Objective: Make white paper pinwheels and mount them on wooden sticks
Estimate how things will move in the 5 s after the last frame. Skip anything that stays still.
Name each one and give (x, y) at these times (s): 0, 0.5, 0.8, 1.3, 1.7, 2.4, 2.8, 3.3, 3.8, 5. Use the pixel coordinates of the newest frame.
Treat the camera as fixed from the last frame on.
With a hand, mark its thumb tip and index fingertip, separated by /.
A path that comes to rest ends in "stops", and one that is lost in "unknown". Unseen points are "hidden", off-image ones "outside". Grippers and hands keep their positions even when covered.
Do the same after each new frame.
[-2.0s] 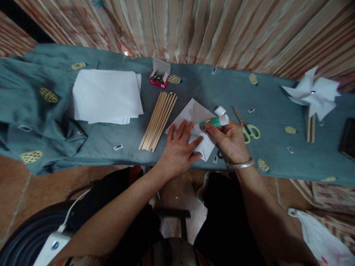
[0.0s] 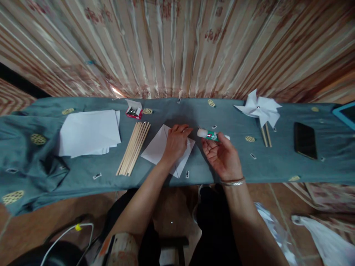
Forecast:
green and white glue stick: (212, 136) (204, 139) (198, 138) (192, 140) (185, 146) (135, 146) (124, 150) (118, 149) stops
white glue stick cap: (180, 130) (176, 128) (174, 135) (176, 138) (169, 148) (121, 155) (111, 159) (106, 157) stops
left hand: (186, 135)/(193, 130) (176, 128)/(176, 129) (174, 134)/(174, 131) (177, 141)/(175, 134) (175, 153)/(172, 143) (130, 155)/(132, 148) (117, 159)/(115, 151) (166, 172)/(170, 165) (166, 170)/(168, 167) (165, 167)/(170, 161)
right hand: (218, 133)/(214, 134) (206, 138)/(205, 136) (199, 139)/(199, 135) (192, 142)/(194, 138) (185, 146)/(186, 145) (173, 154)/(173, 148) (183, 160)/(177, 154) (182, 163)/(175, 156) (183, 163)/(175, 158) (172, 155)/(172, 157)

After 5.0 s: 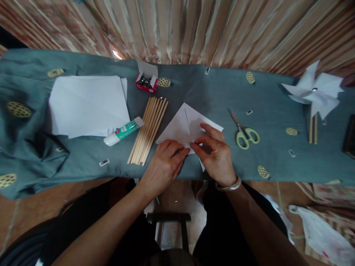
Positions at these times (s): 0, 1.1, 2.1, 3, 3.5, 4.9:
white paper square with diagonal cuts: (190, 136) (189, 136) (188, 136) (190, 136) (190, 136) (199, 147)
left hand: (185, 158)/(192, 151) (186, 157)/(190, 150) (186, 158)/(189, 151) (186, 156)/(189, 151) (185, 156)/(190, 151) (197, 172)/(199, 168)
right hand: (194, 143)/(192, 145) (192, 144)/(193, 144) (193, 145)/(187, 141) (210, 130)/(210, 115) (211, 129)/(213, 116) (224, 160)/(216, 151)

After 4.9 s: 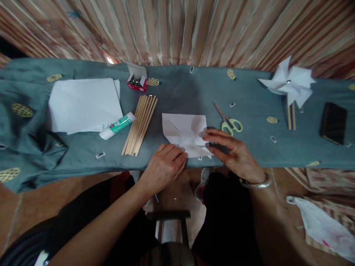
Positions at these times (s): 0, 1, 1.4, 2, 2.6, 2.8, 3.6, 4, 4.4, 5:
left hand: (185, 159)/(187, 156) (184, 160)/(186, 155) (182, 162)/(189, 155) (183, 162)/(189, 155) (183, 162)/(189, 155) (183, 162)/(188, 156) (186, 161)/(188, 156) (169, 149)/(175, 145) (190, 166)/(190, 155) (184, 165)/(187, 160)
right hand: (210, 148)/(202, 140) (194, 143)/(192, 144) (192, 143)/(192, 144) (192, 143)/(186, 142) (189, 147)/(180, 142) (188, 149)/(179, 142) (201, 124)/(196, 112) (206, 126)/(202, 120) (210, 136)/(204, 127) (212, 152)/(204, 144)

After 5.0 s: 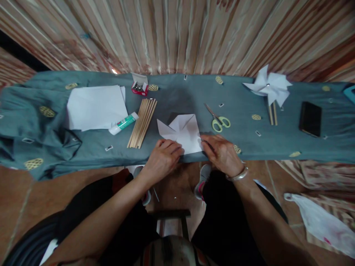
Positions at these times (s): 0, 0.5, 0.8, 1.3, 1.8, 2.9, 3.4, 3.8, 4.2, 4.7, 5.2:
left hand: (181, 156)/(183, 152) (177, 155)/(180, 154) (175, 155)/(179, 154) (175, 157)/(177, 157) (175, 158)/(178, 156) (175, 159)/(177, 157) (175, 160)/(178, 157) (176, 160)/(178, 158) (175, 160)/(178, 157) (176, 156)/(177, 155) (177, 156)/(180, 150)
right hand: (204, 144)/(198, 138) (198, 155)/(193, 145) (200, 155)/(195, 152) (196, 155)/(192, 154) (191, 145)/(191, 148) (186, 142)/(185, 144) (184, 142)/(185, 142) (185, 142)/(181, 140) (187, 146)/(176, 141) (184, 149)/(171, 140) (198, 134)/(193, 120)

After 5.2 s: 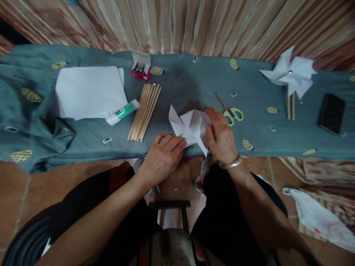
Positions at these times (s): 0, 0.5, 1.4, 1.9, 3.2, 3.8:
left hand: (182, 150)/(187, 144) (186, 153)/(191, 150) (192, 155)/(195, 152) (184, 147)/(187, 146) (186, 148)/(189, 147) (187, 148)/(192, 142)
right hand: (207, 126)/(202, 111) (211, 123)/(211, 108) (219, 136)/(219, 130) (220, 139)/(212, 133) (204, 143)/(200, 144) (197, 133)/(196, 135)

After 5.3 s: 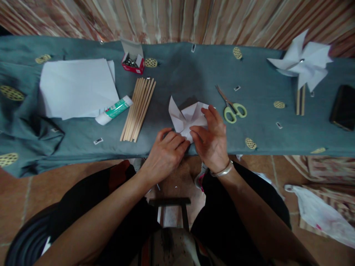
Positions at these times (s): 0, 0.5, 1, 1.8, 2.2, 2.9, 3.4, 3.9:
right hand: (193, 131)/(189, 133) (192, 133)/(188, 133) (190, 135)/(183, 132) (191, 134)/(184, 130) (199, 130)/(188, 123) (197, 126)/(195, 121) (194, 131)/(196, 133) (194, 132)/(194, 135)

